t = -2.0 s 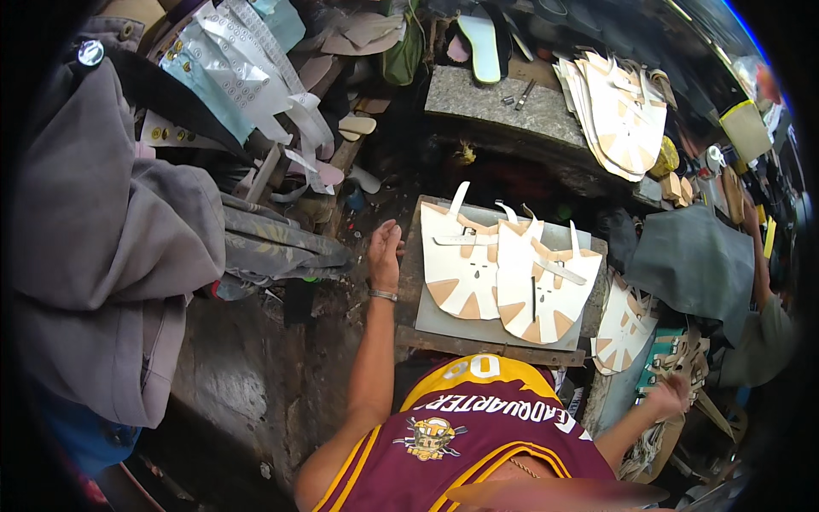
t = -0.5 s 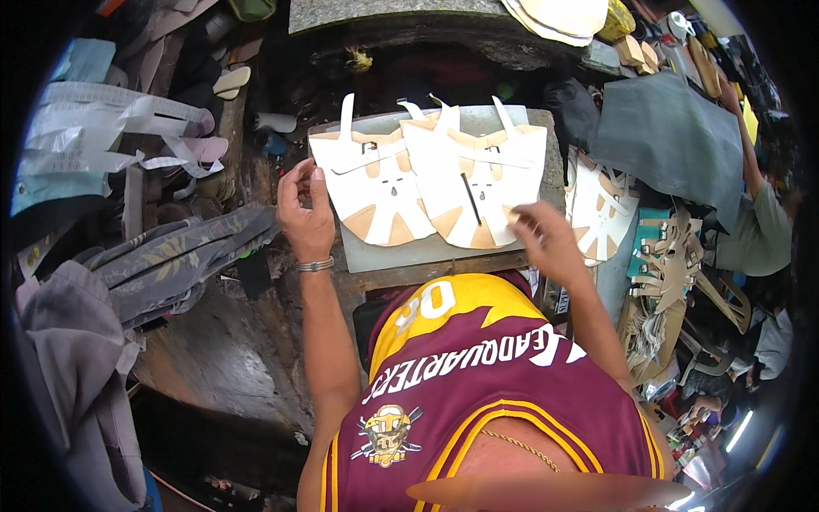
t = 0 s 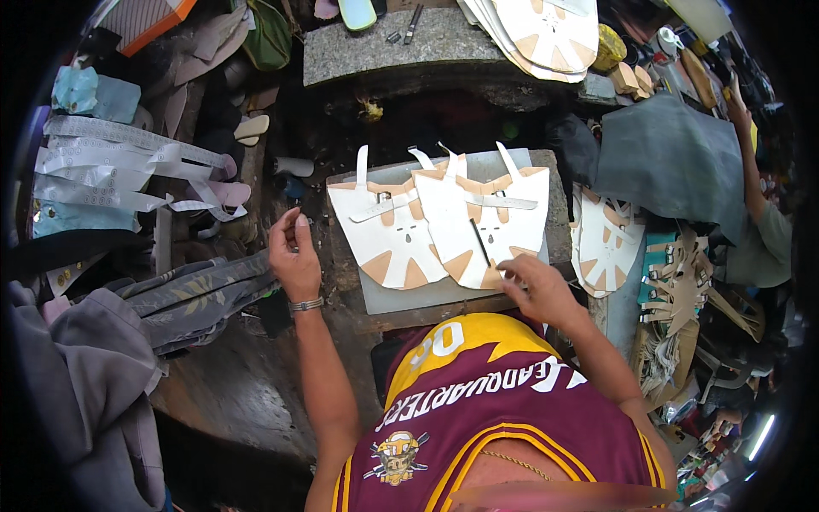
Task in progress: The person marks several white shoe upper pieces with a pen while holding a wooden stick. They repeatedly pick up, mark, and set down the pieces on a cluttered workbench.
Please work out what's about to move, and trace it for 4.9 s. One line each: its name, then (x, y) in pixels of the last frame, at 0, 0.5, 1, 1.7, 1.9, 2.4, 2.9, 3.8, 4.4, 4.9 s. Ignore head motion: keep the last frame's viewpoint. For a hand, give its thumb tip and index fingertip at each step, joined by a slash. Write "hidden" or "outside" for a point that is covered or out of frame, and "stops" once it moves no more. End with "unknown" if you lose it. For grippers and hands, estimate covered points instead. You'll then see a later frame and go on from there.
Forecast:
thin metal hole punch: (480, 242) (480, 242) (480, 242) (480, 242) (480, 242) (480, 242) (480, 242) (483, 245) (343, 201) (352, 226)
long wooden stick: (458, 310) (458, 310) (458, 310) (458, 310) (458, 310) (458, 310) (458, 310) (458, 310) (466, 309) (481, 261)
left hand: (299, 216)/(294, 207) (318, 181)/(314, 172) (295, 217)/(291, 209) (318, 216)/(315, 206) (311, 223)/(308, 215) (312, 223)/(310, 214) (370, 60)/(364, 53) (493, 238)/(466, 242) (340, 189)/(345, 192) (352, 220)/(354, 216)
right hand: (503, 289)/(503, 270) (495, 301)/(497, 283) (501, 305)/(502, 288) (484, 313)/(482, 291) (493, 319)/(491, 301) (495, 317)/(491, 298) (514, 298)/(516, 283) (500, 319)/(490, 301) (500, 317)/(493, 300) (546, 320)/(555, 287)

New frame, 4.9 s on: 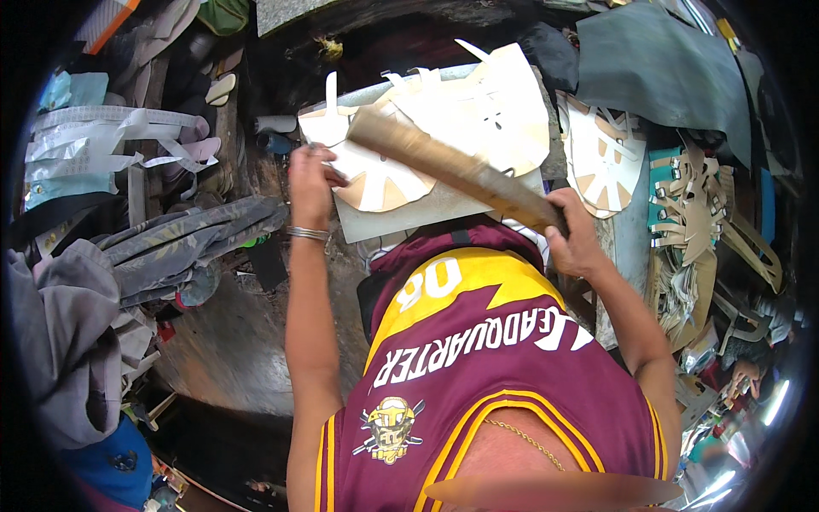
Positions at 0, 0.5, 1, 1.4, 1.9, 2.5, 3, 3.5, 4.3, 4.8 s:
thin metal hole punch: (320, 154) (405, 94) (365, 96) (351, 121) (403, 70) (422, 84) (421, 88) (455, 85) (463, 89) (464, 89)
long wooden stick: (457, 170) (557, 85) (563, 95) (619, 101) (563, 122) (559, 116) (541, 111) (555, 114) (546, 112) (545, 111)
white and tan shoe upper: (371, 169) (371, 169) (384, 149) (375, 152) (361, 150) stops
left hand: (320, 148)/(324, 146) (406, 99)/(400, 94) (363, 94)/(373, 94) (349, 117)/(358, 117) (408, 73)/(409, 75) (424, 84)/(419, 79) (427, 88)/(417, 82) (462, 94)/(458, 85) (468, 99)/(463, 89) (469, 99)/(463, 90)
right hand: (542, 235)/(547, 197) (544, 126)/(554, 108) (543, 156)/(563, 140) (596, 147)/(586, 123) (542, 170)/(553, 149) (537, 195)/(553, 155) (525, 200)/(544, 154) (532, 196)/(555, 150) stops

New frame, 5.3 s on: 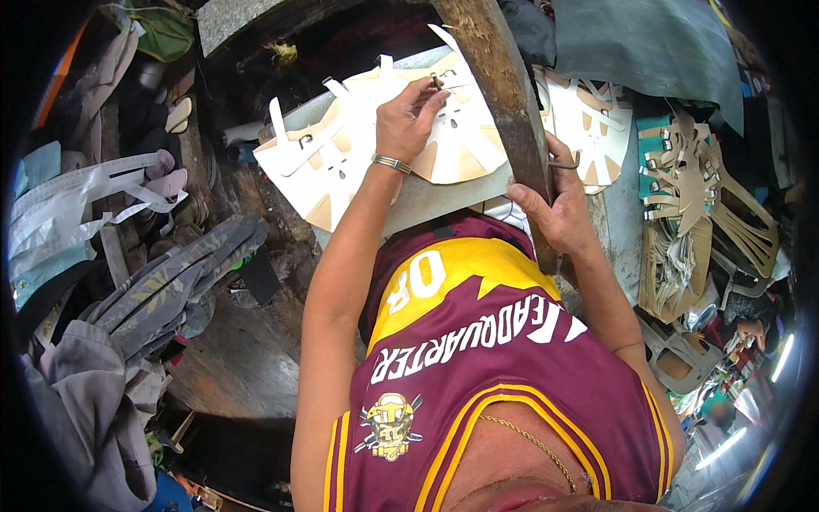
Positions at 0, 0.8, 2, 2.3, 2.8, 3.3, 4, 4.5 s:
thin metal hole punch: (438, 83) (443, 89) (415, 82) (412, 92) (414, 97) (417, 98) (434, 102) (428, 103)
long wooden stick: (514, 113) (566, 109) (540, 98) (529, 99) (517, 101) (507, 96) (508, 79) (501, 93)
left hand: (444, 95)/(436, 82) (447, 100)/(441, 89) (427, 84)/(420, 84) (423, 98)/(419, 97) (426, 101)/(422, 99) (427, 102)/(422, 99) (443, 108)/(432, 99) (437, 103)/(427, 100)
right hand: (511, 191)/(532, 132) (547, 159)/(609, 76) (531, 150)/(566, 72) (518, 139)/(548, 60) (513, 143)/(531, 60) (508, 158)/(522, 73) (515, 144)/(530, 51) (512, 157)/(526, 77)

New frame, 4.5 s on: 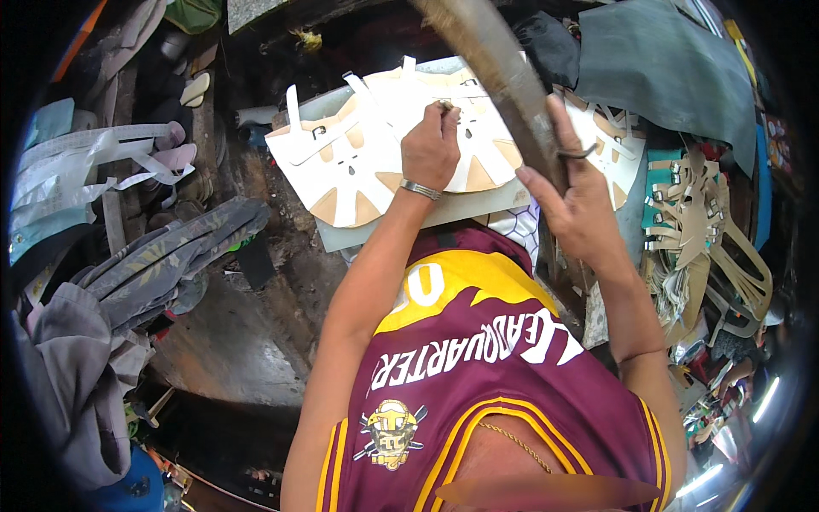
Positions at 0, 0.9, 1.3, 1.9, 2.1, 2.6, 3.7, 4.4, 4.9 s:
thin metal hole punch: (447, 109) (442, 85) (445, 87) (459, 98) (462, 99) (442, 86) (441, 102) (445, 103) (458, 112)
long wooden stick: (522, 109) (543, 124) (538, 127) (528, 119) (577, 111) (539, 113) (557, 131) (544, 130) (556, 130)
left hand: (456, 110)/(446, 106) (445, 93)/(448, 88) (447, 96)/(450, 92) (458, 109)/(456, 97) (459, 111)/(458, 98) (447, 97)/(442, 96) (449, 111)/(448, 99) (451, 115)/(451, 105) (458, 124)/(459, 112)
right hand: (525, 173)/(549, 96) (523, 166)/(564, 86) (520, 173)/(559, 91) (518, 179)/(551, 97) (549, 172)/(612, 88) (527, 181)/(562, 107) (528, 183)/(582, 103) (518, 188)/(569, 104) (537, 209)/(588, 120)

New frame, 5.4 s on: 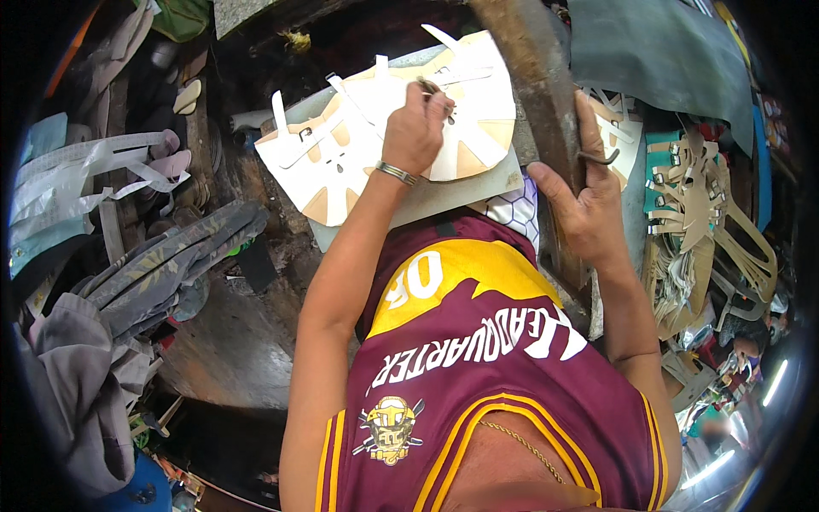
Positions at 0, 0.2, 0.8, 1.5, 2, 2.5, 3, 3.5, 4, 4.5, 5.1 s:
thin metal hole punch: (430, 88) (386, 81) (423, 96) (425, 97) (430, 99) (445, 103) (363, 103) (314, 130) (319, 131) stops
long wooden stick: (548, 113) (566, 115) (530, 114) (520, 115) (515, 115) (537, 116) (496, 91) (393, 121) (377, 133) (378, 135) (364, 137)
left hand: (440, 99)/(433, 98) (404, 84)/(403, 82) (433, 107)/(433, 91) (435, 110)/(435, 95) (439, 112)/(437, 99) (446, 118)/(445, 104) (385, 107)/(379, 107) (331, 135)/(324, 135) (335, 134)/(328, 136) stops
right hand: (534, 174)/(575, 94) (545, 175)/(591, 99) (516, 189)/(555, 106) (513, 188)/(547, 106) (509, 193)/(541, 105) (523, 193)/(555, 109) (494, 175)/(524, 80) (420, 200)/(410, 98) (410, 207)/(396, 110) (415, 213)/(398, 115) (406, 217)/(389, 127)

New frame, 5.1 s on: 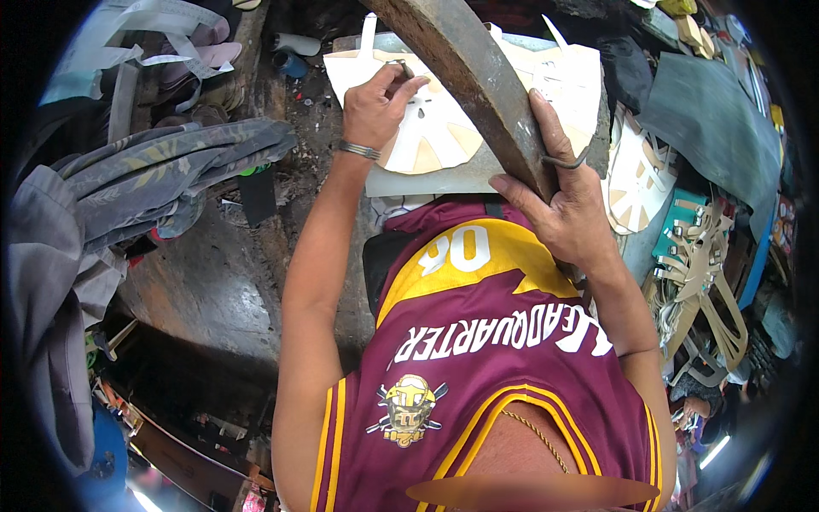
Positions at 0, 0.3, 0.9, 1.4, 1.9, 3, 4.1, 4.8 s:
thin metal hole punch: (407, 72) (410, 76) (399, 70) (384, 76) (388, 77) (383, 79) (405, 75) (417, 82)
long wooden stick: (491, 92) (524, 89) (522, 83) (505, 92) (488, 91) (502, 81) (493, 82) (530, 85)
left hand: (423, 81)/(409, 77) (426, 86)/(411, 78) (417, 77)/(403, 77) (405, 80)/(395, 84) (408, 81)/(398, 86) (405, 82)/(396, 86) (419, 84)/(413, 81) (429, 92)/(417, 86)
right hand: (497, 186)/(527, 94) (511, 182)/(566, 80) (510, 167)/(553, 76) (509, 177)/(540, 89) (501, 182)/(526, 94) (510, 178)/(538, 84) (510, 188)/(538, 102) (509, 198)/(564, 104)

